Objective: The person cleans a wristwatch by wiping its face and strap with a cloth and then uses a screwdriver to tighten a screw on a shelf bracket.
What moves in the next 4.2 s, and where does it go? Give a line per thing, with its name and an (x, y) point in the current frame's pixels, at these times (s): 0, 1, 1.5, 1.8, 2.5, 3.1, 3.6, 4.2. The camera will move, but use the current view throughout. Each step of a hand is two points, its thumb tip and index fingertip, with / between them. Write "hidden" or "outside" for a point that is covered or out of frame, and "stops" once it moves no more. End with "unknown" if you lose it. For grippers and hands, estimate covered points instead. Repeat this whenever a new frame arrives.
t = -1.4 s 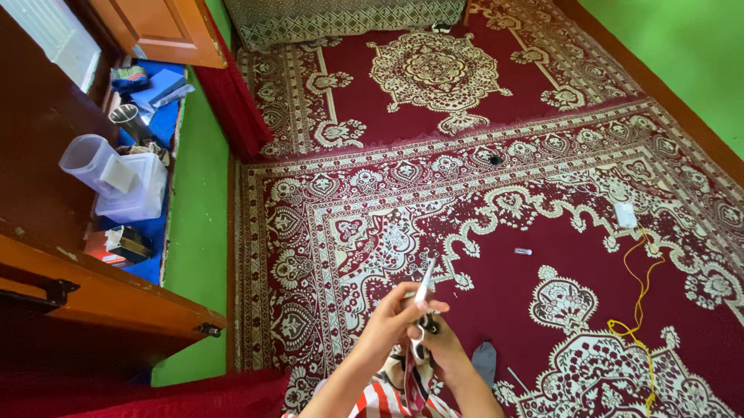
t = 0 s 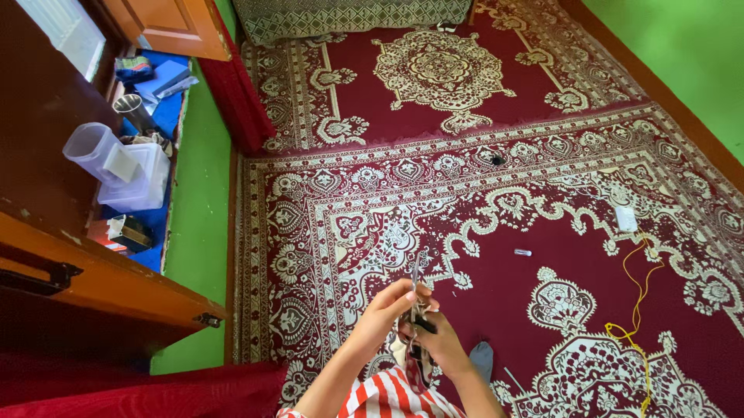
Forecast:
small metal scissors: (415, 293) (395, 283) (403, 283) (403, 284) (422, 297) (394, 287) (345, 300) (280, 397)
patterned red, black and cream cloth: (416, 346) (432, 323) (416, 318) (417, 309) (431, 312) (426, 333) (405, 335) (351, 401)
left hand: (413, 294)/(426, 297) (394, 282)/(411, 283) (402, 290)/(416, 284) (402, 291)/(414, 287) (419, 304)/(423, 306) (397, 294)/(400, 284) (359, 315)/(346, 300) (294, 408)/(276, 396)
right hand: (405, 325)/(405, 320) (454, 289)/(450, 280) (406, 311)/(405, 290) (408, 306)/(410, 293) (425, 295)/(427, 293) (417, 315)/(408, 298) (377, 332)/(370, 324) outside/(312, 412)

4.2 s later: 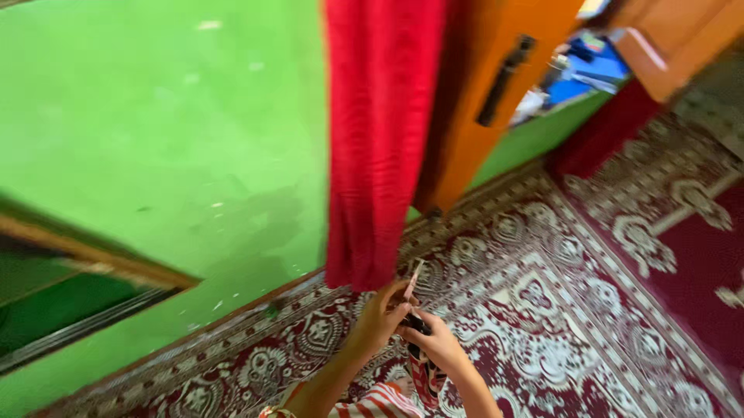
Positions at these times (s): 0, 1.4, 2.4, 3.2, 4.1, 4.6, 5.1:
small metal scissors: (412, 288) (192, 287) (138, 206) (130, 202) (142, 180) (145, 171) (144, 169)
patterned red, black and cream cloth: (422, 354) (249, 306) (172, 246) (157, 248) (149, 245) (153, 245) (158, 247)
left hand: (407, 303)/(410, 284) (213, 308)/(211, 299) (142, 229)/(144, 219) (141, 230)/(141, 220) (156, 188)/(149, 179) (162, 183)/(154, 167) (161, 184)/(148, 161)
right hand: (400, 329)/(400, 318) (226, 299)/(236, 297) (160, 225)/(166, 228) (150, 222)/(160, 226) (149, 213)/(152, 214) (153, 213)/(156, 214) (156, 213)/(160, 214)

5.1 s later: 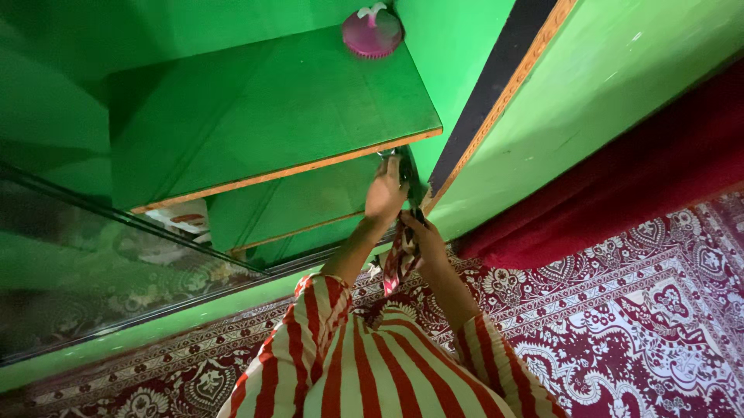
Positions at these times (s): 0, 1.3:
left hand: (405, 183)/(398, 156) (403, 211)/(402, 200)

